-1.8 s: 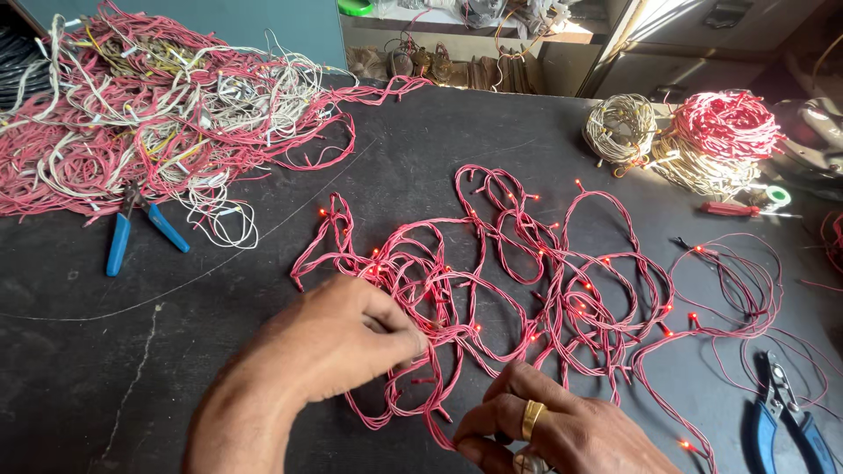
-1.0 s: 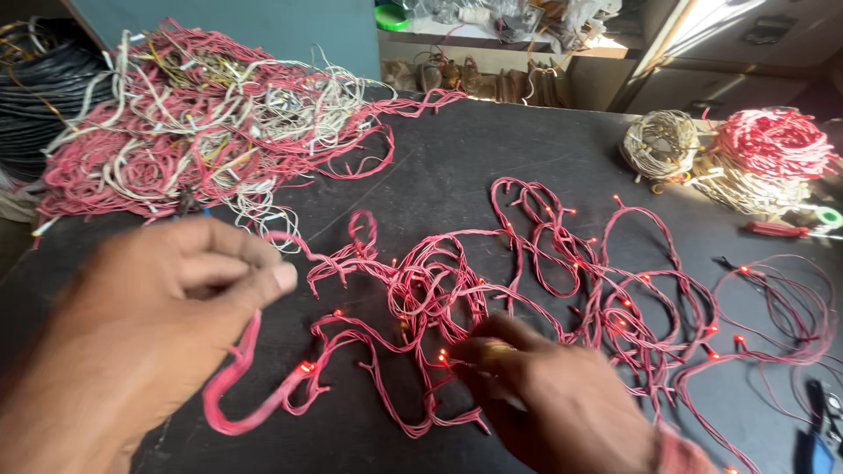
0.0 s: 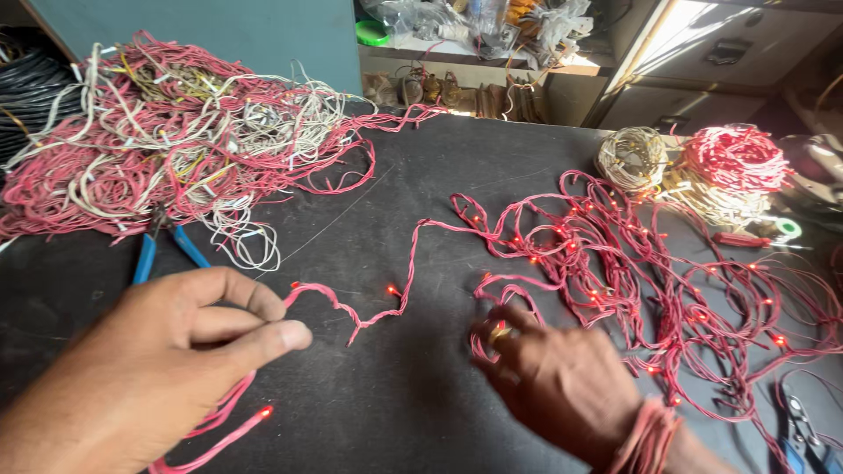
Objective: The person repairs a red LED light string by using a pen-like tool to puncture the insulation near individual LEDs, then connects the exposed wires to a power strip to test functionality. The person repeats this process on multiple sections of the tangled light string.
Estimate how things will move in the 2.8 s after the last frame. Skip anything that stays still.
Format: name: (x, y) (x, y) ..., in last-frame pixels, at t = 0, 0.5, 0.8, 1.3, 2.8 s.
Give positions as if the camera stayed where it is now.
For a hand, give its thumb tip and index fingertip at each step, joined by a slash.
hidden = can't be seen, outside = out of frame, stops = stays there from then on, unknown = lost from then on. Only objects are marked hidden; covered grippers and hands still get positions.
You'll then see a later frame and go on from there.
red LED light string: (599, 270) (596, 270) (597, 279) (611, 283) (591, 271)
pen-like tester tool with black tip: hidden hidden (575, 395) (603, 459) (661, 374)
left hand: (291, 343)/(263, 327) (405, 361)/(401, 367) (475, 384)/(462, 383) (459, 433)/(450, 397) (431, 407)/(413, 401)
right hand: (496, 364)/(486, 345) (515, 362)/(522, 313) (516, 396)/(511, 362) (571, 440)/(540, 413) (616, 346)/(591, 359)

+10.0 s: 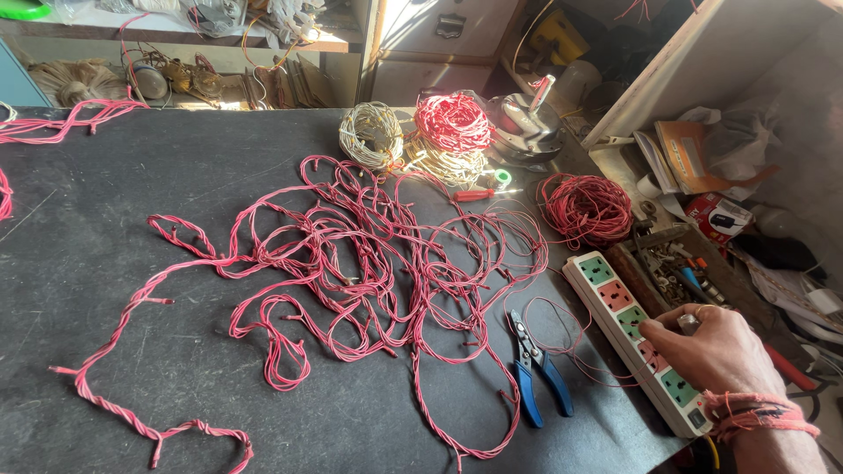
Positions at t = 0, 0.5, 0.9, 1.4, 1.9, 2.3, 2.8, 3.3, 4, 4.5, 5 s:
red LED light string: hidden hidden (367, 267) (321, 270) (330, 268) (332, 274) stops
pen-like tester tool with black tip: (688, 323) (693, 323) (584, 355) (296, 440) (311, 419) (299, 429) (290, 433) (288, 435) (295, 429) stops
right hand: (646, 329)/(658, 334) (645, 320)/(664, 332) (675, 211)/(627, 244) (365, 359)/(325, 418) (379, 358)/(355, 401) (364, 367)/(348, 406) (357, 370)/(333, 412) (350, 370)/(331, 415) (355, 366)/(332, 404) stops

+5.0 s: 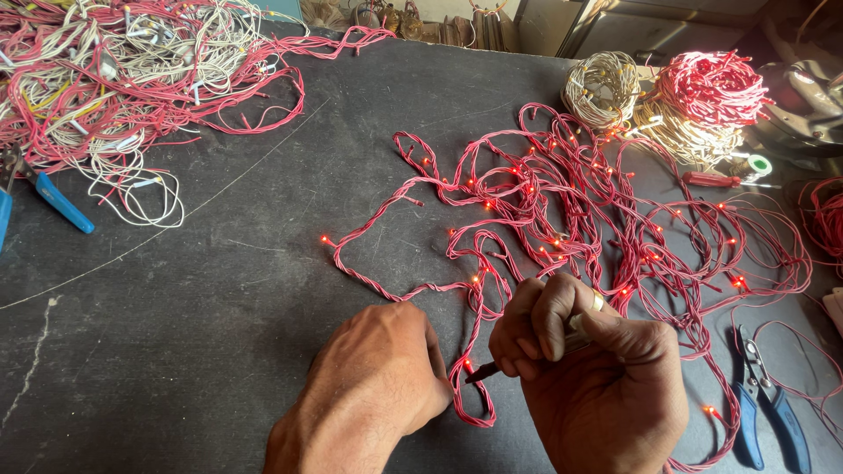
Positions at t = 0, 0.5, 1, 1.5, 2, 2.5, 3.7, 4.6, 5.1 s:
pen-like tester tool with black tip: (527, 355) (527, 355) (522, 351) (522, 346) (517, 342) (515, 331) stops
right hand: (612, 317)/(566, 346) (610, 317)/(568, 348) (600, 311)/(540, 329) (600, 303)/(540, 319) (598, 289)/(546, 313) (580, 276)/(535, 293) (592, 271)/(549, 288) (585, 274)/(544, 292) (583, 273)/(542, 294)

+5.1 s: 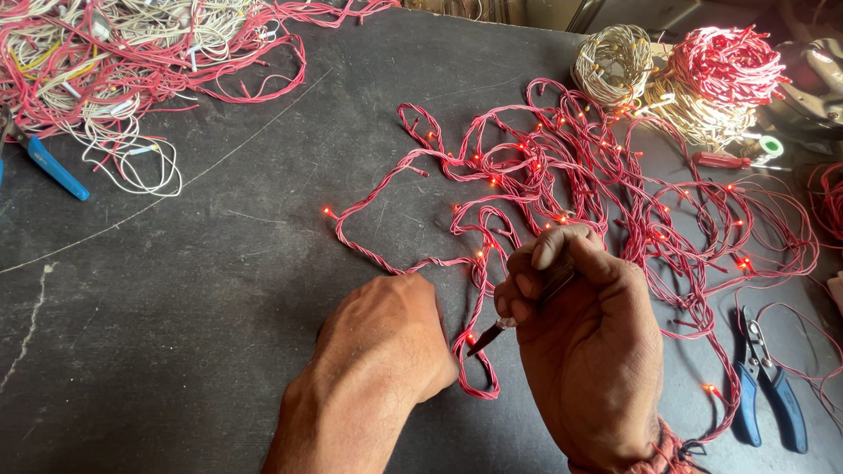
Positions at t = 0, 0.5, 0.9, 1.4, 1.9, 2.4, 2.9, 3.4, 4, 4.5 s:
red LED light string: hidden hidden hidden hidden (573, 199) (572, 198) (577, 199) (577, 186) (587, 181) (586, 181)
pen-like tester tool with black tip: (522, 308) (524, 308) (522, 311) (520, 315) (521, 315) (520, 315) (519, 307) (558, 287) (562, 297) (559, 296)
right hand: (593, 246)/(550, 266) (598, 246)/(551, 264) (594, 244)/(552, 266) (591, 243)/(549, 266) (591, 243)/(548, 264) (589, 246)/(545, 268) (582, 243)/(521, 258) (658, 215)/(595, 239) (611, 211)/(581, 261) (614, 214)/(567, 257)

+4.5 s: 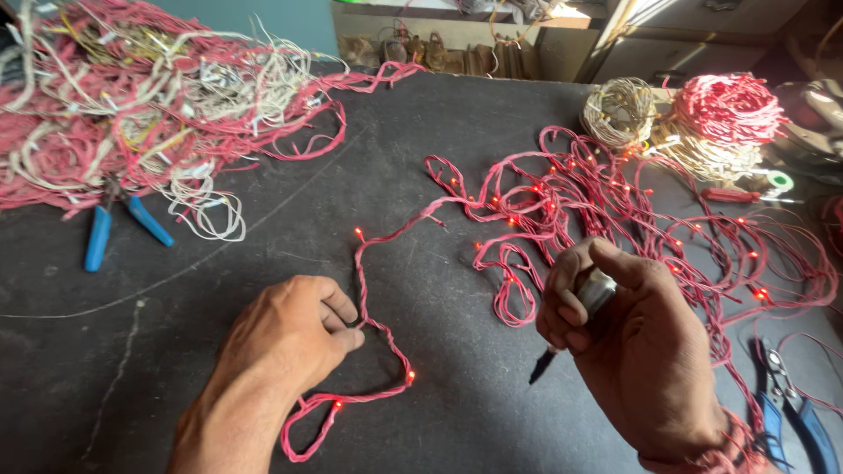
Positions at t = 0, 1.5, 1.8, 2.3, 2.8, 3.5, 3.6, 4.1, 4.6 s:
red LED light string: (589, 224) (583, 237) (577, 233) (586, 228) (593, 226) (585, 242) stops
pen-like tester tool with black tip: (570, 324) (566, 338) (582, 328) (583, 330) (592, 326) (547, 347) (545, 353) (537, 339) (552, 350)
left hand: (359, 340)/(346, 323) (403, 406)/(405, 383) (344, 404)/(351, 380) (392, 283)/(373, 236) (417, 295)/(412, 284) (418, 322)/(416, 314) (415, 322)/(412, 314) (434, 331)/(430, 327) (437, 351)/(441, 348)
right hand: (614, 252)/(576, 290) (627, 279)/(590, 316) (558, 277)/(547, 283) (555, 270)/(541, 273) (552, 269)/(538, 270) (477, 355)/(505, 346) (478, 363)/(499, 345) (482, 341)/(476, 273) (486, 340)/(480, 310)

